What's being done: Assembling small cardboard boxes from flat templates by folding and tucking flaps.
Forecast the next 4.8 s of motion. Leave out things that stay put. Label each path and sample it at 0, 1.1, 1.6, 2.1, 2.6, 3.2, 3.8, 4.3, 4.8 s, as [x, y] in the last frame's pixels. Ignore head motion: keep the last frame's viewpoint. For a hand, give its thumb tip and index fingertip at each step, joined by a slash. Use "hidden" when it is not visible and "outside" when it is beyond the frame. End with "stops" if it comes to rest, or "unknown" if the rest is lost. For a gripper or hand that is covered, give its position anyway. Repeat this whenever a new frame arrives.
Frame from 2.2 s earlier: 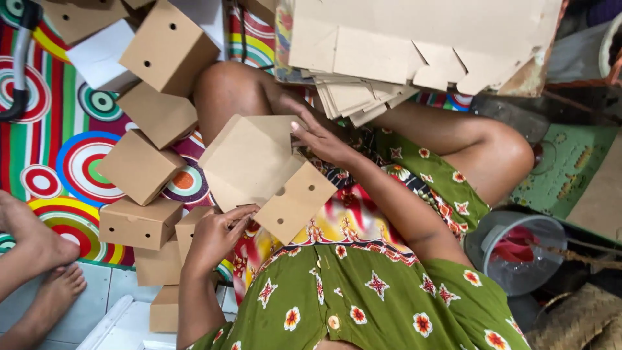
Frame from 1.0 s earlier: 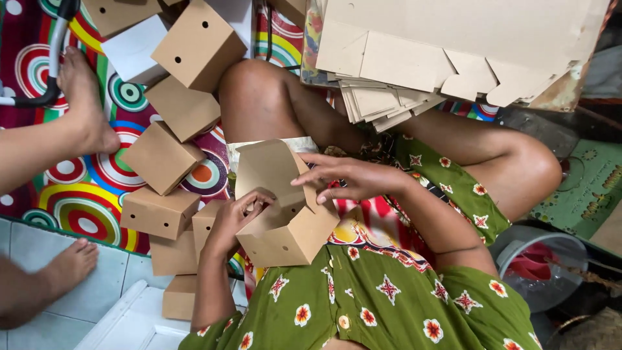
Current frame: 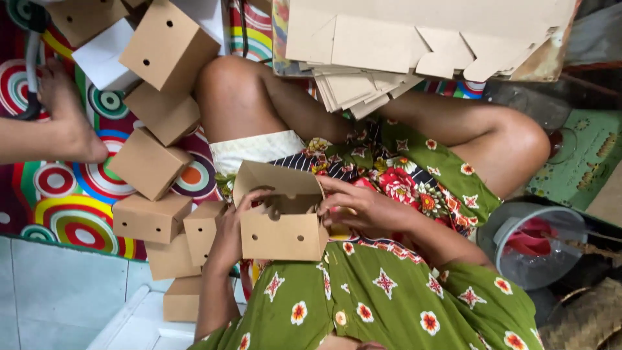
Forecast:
brown cardboard box with holes: [281, 214] [315, 178] [318, 185] [333, 192] [333, 202] [321, 200] [280, 202] [267, 219] [263, 217]
left hand: [266, 229]/[269, 191] [289, 217]/[304, 201] [296, 219]/[312, 210] [302, 222]/[307, 196] [297, 231]/[307, 207] [276, 219]/[284, 194] [250, 220]/[255, 204] [222, 219]/[235, 198] [227, 214]/[235, 188]
right hand: [327, 225]/[322, 211] [344, 160]/[336, 146] [322, 183]/[323, 174] [338, 203]/[344, 200] [349, 241]/[342, 220] [349, 187]/[339, 154] [306, 192]/[299, 161] [310, 183]/[298, 179] [315, 194]/[294, 200]

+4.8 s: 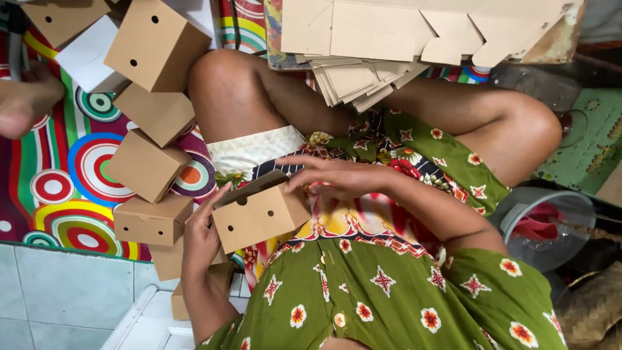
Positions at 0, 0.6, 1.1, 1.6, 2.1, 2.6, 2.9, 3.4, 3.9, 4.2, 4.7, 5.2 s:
brown cardboard box with holes: [259, 212] [250, 223] [275, 225] [297, 221] [298, 202] [295, 208] [296, 207] [293, 213] [298, 210] [294, 208] [296, 212] [290, 201]
left hand: [223, 210]/[229, 183] [243, 217]/[248, 190] [261, 213]/[263, 195] [271, 219]/[272, 216] [263, 215]/[266, 213] [263, 221]/[264, 211] [266, 223]/[266, 208] [273, 225]/[272, 201] [272, 224]/[274, 207] [260, 224]/[267, 199] [278, 246]/[264, 184] [275, 242]/[267, 196]
right hand: [311, 186]/[290, 193] [312, 214]/[301, 213] [335, 216]/[335, 212] [359, 211]/[363, 205] [358, 218]/[355, 212] [355, 215]/[359, 210] [339, 217]/[338, 201] [337, 240]/[324, 207] [333, 239]/[309, 235] [327, 237]/[317, 220] [329, 221]/[335, 218] [315, 206]/[292, 185]

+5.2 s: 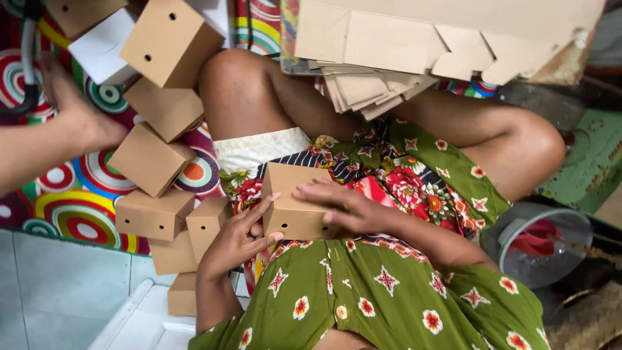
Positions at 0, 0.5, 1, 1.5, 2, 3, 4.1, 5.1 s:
brown cardboard box with holes: [299, 201] [330, 207] outside outside stops
flat brown cardboard template: [430, 35] [430, 35] [430, 35] [430, 35] outside [490, 10] [484, 13] [441, 36]
left hand: [280, 241]/[276, 196] [275, 242]/[286, 202] [273, 216]/[275, 178] [277, 205]/[281, 178] [289, 201]/[298, 177] [287, 189]/[295, 166] [280, 170]/[290, 149] [270, 117]/[281, 90]
right hand: [322, 209]/[302, 187] [348, 182]/[338, 181] [363, 6]/outside [312, 30]/outside [392, 80]/[385, 34] [422, 66]/[423, 45] [436, 64]/[434, 64] [417, 72]/[411, 73]

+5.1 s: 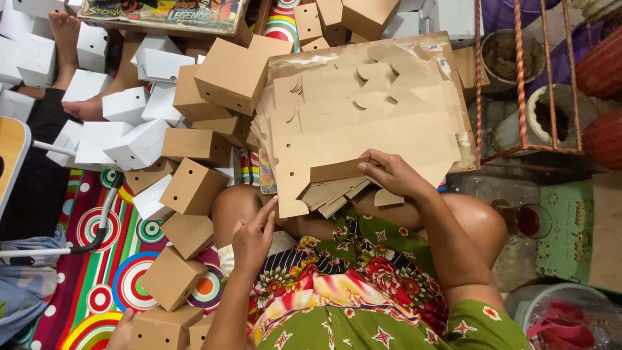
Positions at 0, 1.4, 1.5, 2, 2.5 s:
left hand: [271, 215]/[275, 196] [298, 203]/[301, 202] [301, 203]/[304, 201] [303, 202]/[307, 197] [306, 197]/[310, 191]
right hand: [362, 168]/[360, 169] [331, 185]/[329, 185] [329, 187]/[326, 188] [355, 189]/[347, 177] [375, 216]/[381, 197]

